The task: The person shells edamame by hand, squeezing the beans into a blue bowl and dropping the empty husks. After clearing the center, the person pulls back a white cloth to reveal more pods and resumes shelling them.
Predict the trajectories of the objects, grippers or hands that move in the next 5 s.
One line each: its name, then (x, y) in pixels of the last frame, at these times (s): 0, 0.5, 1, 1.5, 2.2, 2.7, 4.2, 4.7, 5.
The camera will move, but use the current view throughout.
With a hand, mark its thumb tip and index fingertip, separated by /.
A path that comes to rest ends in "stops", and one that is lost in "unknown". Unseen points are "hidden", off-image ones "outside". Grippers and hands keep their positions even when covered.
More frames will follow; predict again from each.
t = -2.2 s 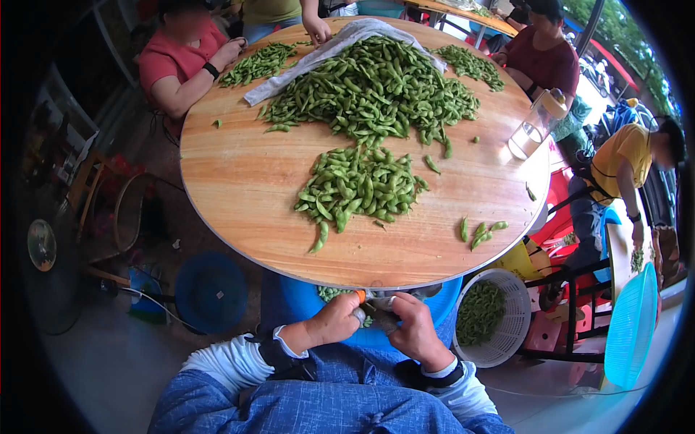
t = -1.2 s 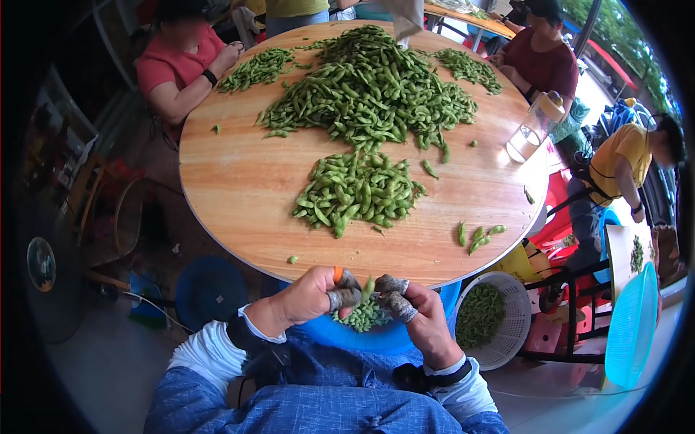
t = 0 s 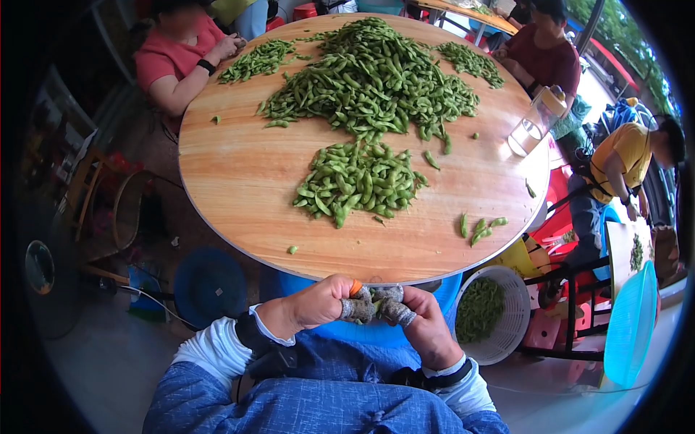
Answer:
green edamame pod: (377, 307) (377, 299) (379, 293) (381, 291) (376, 299) (393, 286) (392, 285) (374, 289) (402, 291)
left hand: (377, 310)/(376, 316) (373, 297)/(377, 289) (373, 303)/(375, 286) (363, 305)/(371, 287) (364, 290)/(373, 284) (386, 305)/(392, 296) (370, 303)/(380, 288) (369, 308)/(378, 295) (341, 296)/(358, 283)
right hand: (385, 307)/(373, 297) (385, 303)/(378, 292) (391, 296)/(383, 286) (387, 297)/(380, 285) (387, 302)/(386, 292) (408, 287)/(398, 283) (391, 302)/(383, 292) (384, 310)/(377, 296) (405, 302)/(404, 293)

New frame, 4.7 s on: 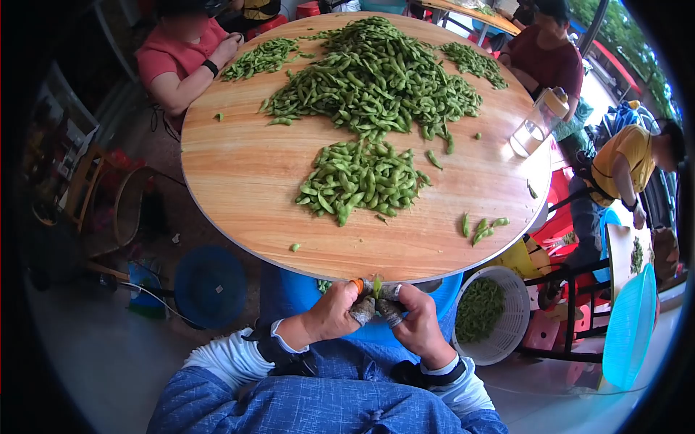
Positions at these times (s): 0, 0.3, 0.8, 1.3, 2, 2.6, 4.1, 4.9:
green edamame pod: (376, 288) (404, 289) hidden hidden hidden hidden hidden hidden
green edamame pod: hidden hidden hidden hidden (388, 271) (383, 281) (372, 300) hidden
left hand: (371, 306)/(379, 293) (343, 294)/(360, 281) (354, 267)/(349, 258) (346, 201)/(339, 197) (381, 275)/(376, 278) (377, 289)/(374, 277) (365, 304)/(384, 294) (346, 214)/(335, 209)
right hand: (386, 308)/(379, 294) (407, 300)/(406, 291) (495, 307)/(496, 301) (461, 300)/(459, 291) (399, 283)/(388, 273) (398, 281)/(390, 272) (385, 307)/(381, 297) (476, 300)/(476, 294)

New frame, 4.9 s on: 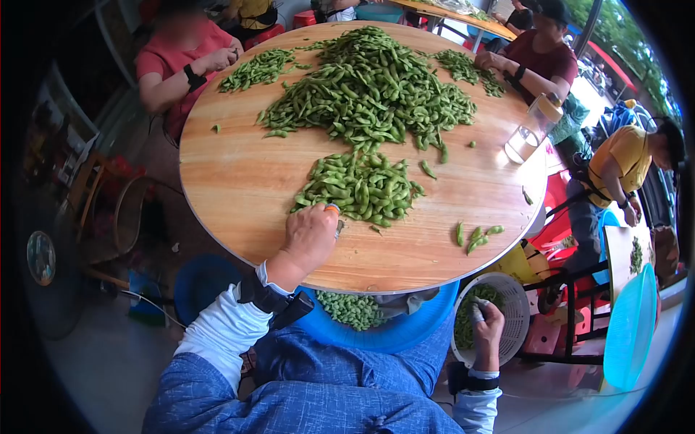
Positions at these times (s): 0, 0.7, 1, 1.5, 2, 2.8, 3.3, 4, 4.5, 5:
green edamame pod: hidden hidden (342, 227) (378, 291) (384, 291) (377, 296) (372, 299) hidden hidden hidden
green edamame pod: hidden hidden hidden hidden hidden hidden hidden hidden (324, 226) (364, 273)
left hand: (341, 226)/(330, 220) (325, 217)/(328, 215) (344, 234)/(345, 228) (374, 302)/(376, 295) (361, 301)/(368, 287) (359, 309)/(366, 294) (365, 306)/(373, 292) (329, 260)/(318, 248) (318, 229)/(312, 226) (358, 280)/(358, 273)
right hand: (472, 307)/(472, 301) (412, 307)/(410, 298) (402, 298)/(400, 277) (394, 295)/(386, 278) (398, 300)/(389, 293) (381, 304)/(376, 293) (380, 312)/(373, 299) (457, 307)/(458, 302) (418, 305)/(416, 292) (372, 278)/(373, 265)

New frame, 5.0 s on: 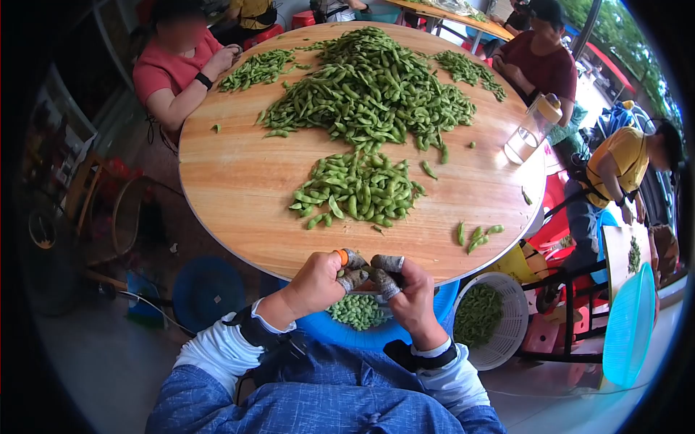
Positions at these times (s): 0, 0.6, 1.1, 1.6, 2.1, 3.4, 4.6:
green edamame pod: (367, 272) (377, 287) (382, 285) (382, 289) (382, 292) (374, 302) hidden
curved green edamame pod: hidden (360, 265) (360, 265) (360, 265) (360, 265) (360, 265) (398, 296)
left hand: (361, 280)/(361, 272) (371, 281)/(379, 294) (376, 291)/(374, 291) (378, 295)/(379, 298) (382, 305)/(383, 291) (385, 314)/(391, 306) (378, 299)/(379, 287)
right hand: (375, 277)/(376, 264) (394, 286)/(392, 273) (395, 296)/(386, 283) (391, 294)/(385, 285) (393, 298)/(385, 287) (387, 311)/(384, 306) (405, 301)/(397, 283)

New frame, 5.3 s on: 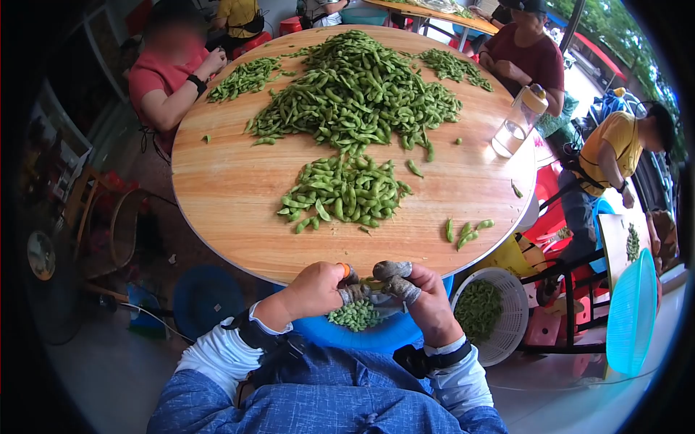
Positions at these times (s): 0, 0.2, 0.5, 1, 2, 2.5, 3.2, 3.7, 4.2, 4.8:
curved green edamame pod: (370, 284) (372, 286) (373, 288) (376, 268) (378, 276) (374, 282) (370, 275) (387, 275) (382, 281) (382, 279)
plump green edamame pod: hidden hidden hidden (380, 284) (380, 292) (375, 296) (371, 286) (377, 295) stops
left hand: (361, 292)/(356, 282) (363, 278)/(364, 284) (363, 281)/(367, 289) (361, 290)/(358, 292) (365, 299)/(362, 302) (366, 299)/(364, 302) (354, 276)/(369, 283) (367, 308)/(366, 298) (365, 317)/(375, 302) (356, 314)/(362, 297)
right hand: (393, 283)/(383, 267) (397, 283)/(387, 267) (395, 277)/(385, 261) (394, 290)/(383, 285) (397, 294)/(383, 286) (391, 293)/(380, 286) (385, 295)/(374, 284) (396, 296)/(384, 289) (398, 306)/(380, 291) (384, 307)/(373, 296)

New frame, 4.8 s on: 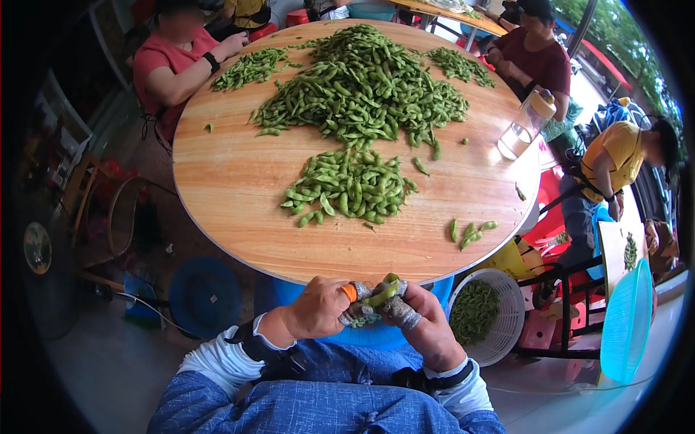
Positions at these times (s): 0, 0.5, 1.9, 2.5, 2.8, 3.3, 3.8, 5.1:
plump green edamame pod: (382, 295) (372, 290) (386, 311) hidden hidden hidden hidden hidden
green edamame pod: hidden hidden hidden (385, 290) (379, 273) (380, 289) stops
left hand: (360, 311)/(366, 295) (359, 280)/(366, 289) (366, 279)/(381, 272) (378, 302)/(386, 294) (370, 300)/(377, 286) (352, 309)/(358, 294) (365, 301)/(367, 285) (361, 291)/(369, 293)
right hand: (390, 305)/(378, 294) (374, 304)/(369, 288) (402, 306)/(387, 304) (397, 295)/(393, 275) (406, 289)/(404, 275) (391, 302)/(382, 294) (385, 295)/(379, 284) (374, 302)/(370, 289)

